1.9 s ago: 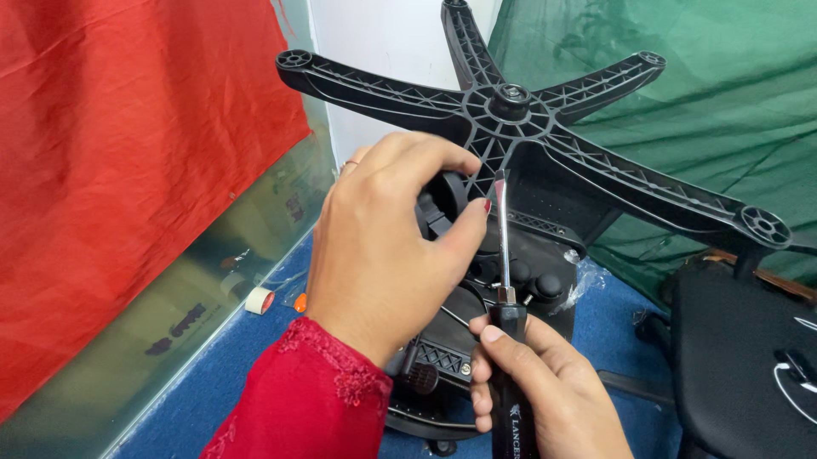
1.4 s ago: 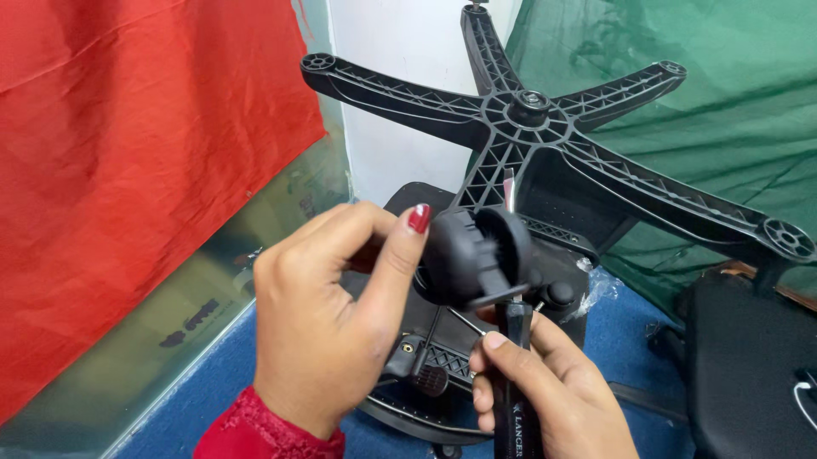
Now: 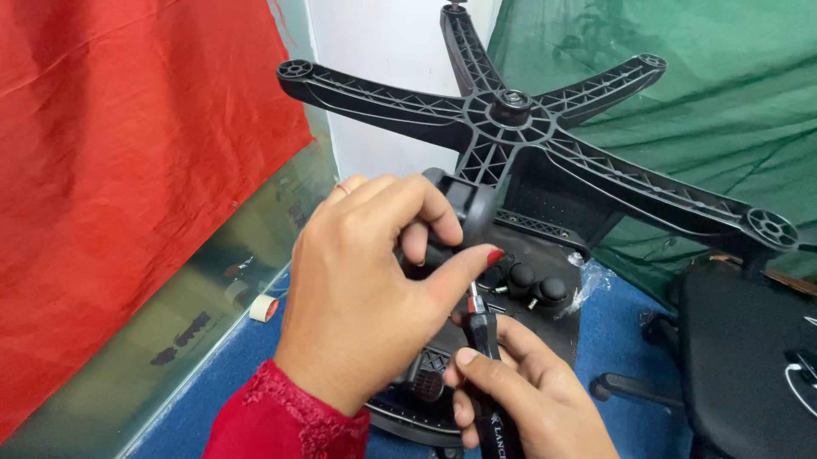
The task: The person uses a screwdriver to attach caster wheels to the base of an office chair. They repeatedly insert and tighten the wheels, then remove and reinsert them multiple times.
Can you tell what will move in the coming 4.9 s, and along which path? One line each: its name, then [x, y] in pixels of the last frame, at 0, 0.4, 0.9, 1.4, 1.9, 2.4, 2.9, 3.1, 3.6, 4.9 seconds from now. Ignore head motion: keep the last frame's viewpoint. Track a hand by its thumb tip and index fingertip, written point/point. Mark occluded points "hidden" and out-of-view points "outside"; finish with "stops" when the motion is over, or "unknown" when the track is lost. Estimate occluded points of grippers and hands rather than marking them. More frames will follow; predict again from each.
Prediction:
black-handled flathead screwdriver: [479, 326] [466, 326] [460, 328] [467, 324] [477, 332] [469, 330] [480, 357] [474, 327] [485, 319] [488, 286]
black twin-wheel caster: [453, 219] [425, 228] [471, 233] [427, 222] [460, 251] [418, 229] [480, 247] [438, 210] [430, 244] [462, 206]
left hand: [478, 255]/[435, 252] [470, 173]/[437, 181] [465, 262]/[450, 242] [463, 181]/[407, 182] [502, 263]/[448, 272] [426, 180]/[399, 157] [536, 284]/[516, 206] [479, 207]/[449, 160] [428, 279]/[416, 252] [448, 257]/[415, 193]
right hand: [469, 356]/[461, 323] [454, 358]/[451, 323] [441, 357]/[437, 332] [454, 358]/[452, 324] [455, 356]/[450, 337] [454, 362]/[453, 330] [459, 362]/[449, 341] [457, 358]/[455, 326] [485, 331]/[459, 322] [487, 312]/[465, 316]

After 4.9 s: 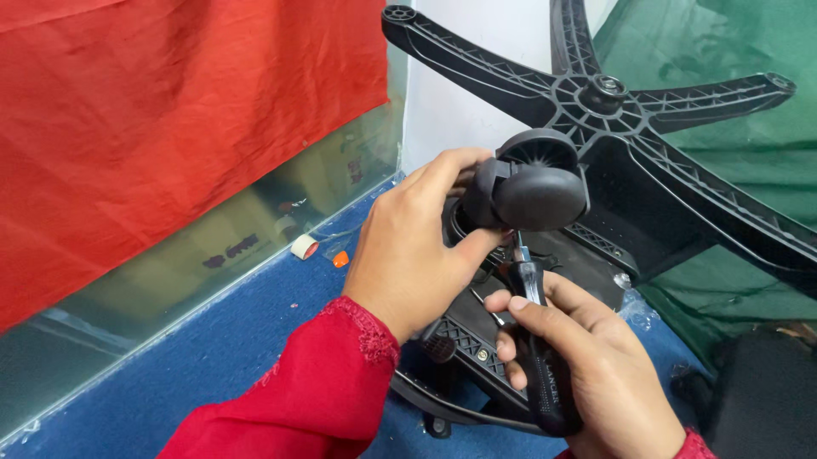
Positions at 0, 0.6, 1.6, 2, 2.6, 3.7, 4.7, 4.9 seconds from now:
black-handled flathead screwdriver: [526, 278] [522, 243] [539, 218] [545, 214] [548, 212] [549, 206] [564, 259] [550, 247]
black twin-wheel caster: [529, 186] [530, 163] [516, 168] [543, 167] [532, 138] [567, 117] [564, 172] [559, 150]
left hand: [499, 233]/[486, 163] [501, 215]/[483, 157] [575, 188]/[532, 135] [553, 181]/[544, 144] [585, 145]/[548, 119] [580, 125]/[575, 88] [569, 207]/[573, 144] [586, 169]/[583, 108]
right hand: [519, 301]/[495, 301] [521, 270]/[492, 269] [534, 233]/[512, 226] [540, 225]/[523, 213] [543, 231]/[525, 215] [539, 227]/[523, 205] [559, 238]/[543, 221] [549, 251]/[534, 234]

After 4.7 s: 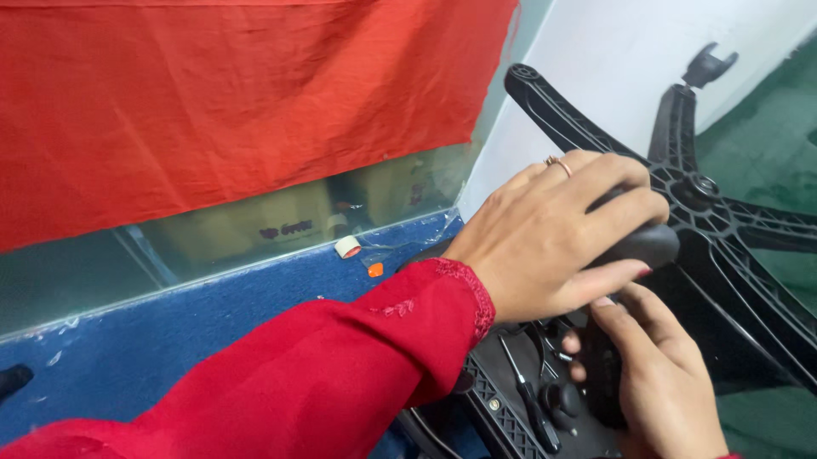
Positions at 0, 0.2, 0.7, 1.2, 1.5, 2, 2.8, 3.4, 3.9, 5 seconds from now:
black-handled flathead screwdriver: [603, 325] [593, 308] [603, 318] [600, 313] [603, 316] [605, 311] [604, 309] [606, 303] [602, 306] [600, 329]
black twin-wheel caster: [632, 236] [631, 217] [607, 221] [602, 218] [653, 240] [621, 213] [640, 217] [613, 215] [656, 223] [669, 246]
left hand: [628, 269]/[648, 213] [652, 242]/[664, 187] [677, 172]/[619, 195] [653, 168]/[628, 174] [609, 253]/[601, 235] [676, 205]/[653, 186] [630, 256]/[620, 236] [634, 260]/[614, 180] [700, 255]/[683, 205] [697, 287]/[708, 231]
right hand: [604, 303]/[590, 284] [592, 311]/[579, 292] [594, 349]/[585, 314] [596, 341]/[583, 315] [597, 341]/[592, 312] [577, 333]/[578, 308] [592, 326]/[571, 329] [597, 325]/[572, 331] [587, 326]/[569, 324] [588, 333]/[572, 321]

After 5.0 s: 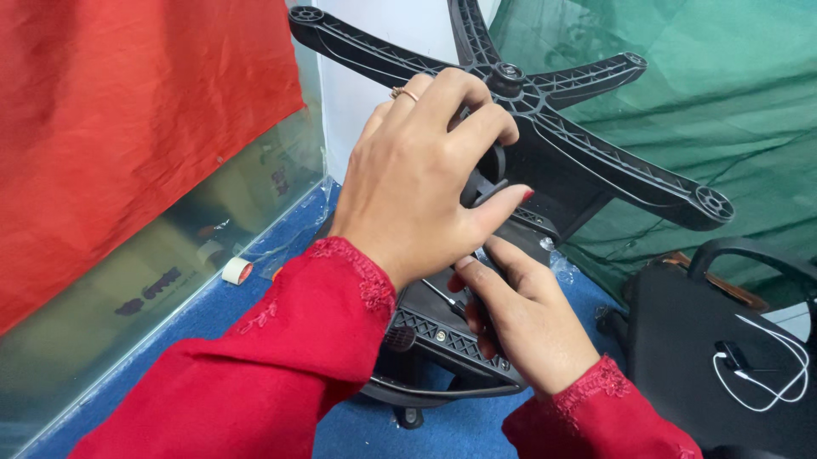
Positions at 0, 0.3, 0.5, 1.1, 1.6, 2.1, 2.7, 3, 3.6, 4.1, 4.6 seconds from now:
black-handled flathead screwdriver: [472, 255] [475, 257] [472, 254] [471, 270] [477, 298] [478, 307] [476, 297] [451, 320] [460, 324] [505, 270] [558, 234]
black twin-wheel caster: [483, 162] [472, 161] [464, 168] [430, 155] [428, 155] [427, 158] [408, 162] [391, 159] [396, 149] [369, 138] [481, 199]
left hand: [519, 189]/[504, 136] [541, 205]/[470, 124] [504, 211]/[450, 124] [430, 221]/[368, 160] [469, 224]/[434, 161] [475, 180]/[435, 159] [463, 169]/[414, 149] [452, 151]/[405, 140] [466, 166]/[428, 155] [423, 143]/[427, 151] [547, 258]/[480, 195]
right hand: [463, 265]/[448, 259] [464, 273]/[447, 268] [465, 274]/[452, 282] [464, 298]/[456, 311] [473, 320]/[467, 323] [449, 325]/[480, 365] [459, 316]/[458, 314] [417, 335]/[416, 345] [426, 341]/[437, 366] [469, 283]/[460, 310] [551, 230]/[511, 250]

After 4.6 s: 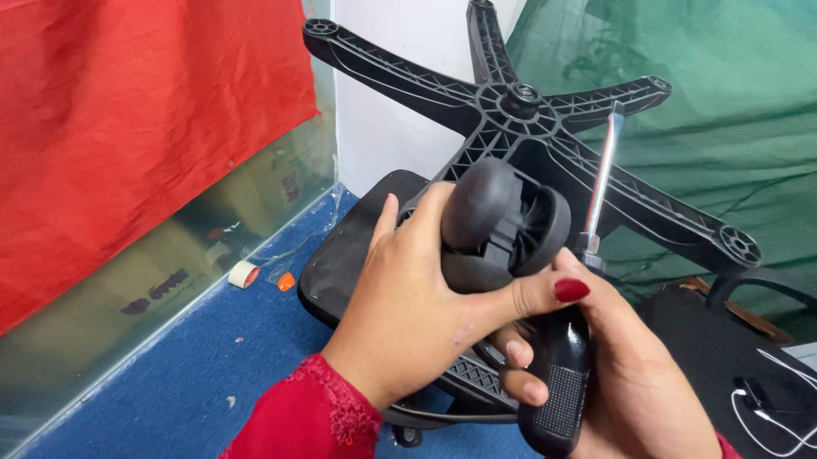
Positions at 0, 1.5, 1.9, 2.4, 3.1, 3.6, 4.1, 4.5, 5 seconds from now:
black-handled flathead screwdriver: [580, 265] [531, 316] [491, 331] [489, 364] [468, 370] [468, 417] [486, 408] [499, 404] [479, 365]
black twin-wheel caster: [502, 227] [512, 298] [468, 309] [442, 325] stops
left hand: [570, 295]/[499, 220] [494, 333]/[470, 313] [459, 333]/[440, 329] [446, 336]/[437, 330] [359, 168]/[402, 195] [364, 189]/[408, 215] [447, 233]/[497, 252] [577, 267]/[592, 303] [495, 198]/[486, 192]
right hand: [573, 261]/[528, 278] [506, 324]/[508, 319] [474, 333]/[475, 331] [476, 370]/[472, 380] [467, 398]/[465, 395] [466, 442]/[478, 413] [486, 432]/[492, 398] [491, 426]/[488, 407] [490, 424]/[491, 404]

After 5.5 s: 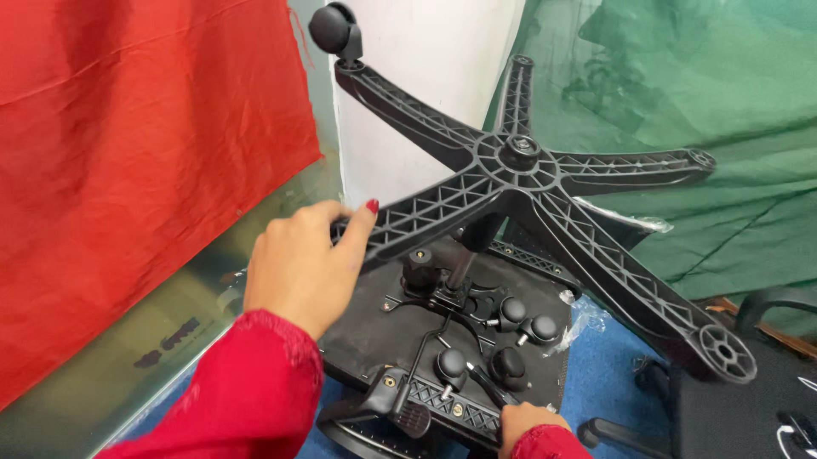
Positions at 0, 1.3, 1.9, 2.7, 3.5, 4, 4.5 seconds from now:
black-handled flathead screwdriver: [500, 397] hidden [512, 399] [514, 401] [517, 345] [484, 371] [481, 366]
black twin-wheel caster: [336, 31] [270, 179] [303, 213] [410, 239] [389, 216] [390, 211] [358, 242]
black five-arm chair base: [516, 162] [505, 149] [512, 154] [519, 157] [513, 150] stops
left hand: [368, 211]/[350, 227] [674, 323]/[626, 329] [264, 242]/[321, 238] [378, 278]/[359, 235] [430, 268]/[347, 204] [431, 295]/[380, 182] [426, 282]/[365, 211]
right hand: [508, 448]/[512, 425] [522, 455]/[520, 431] [522, 455]/[519, 426] [530, 457]/[524, 429] [527, 389]/[518, 376] [501, 413]/[487, 386] [494, 407]/[482, 379]

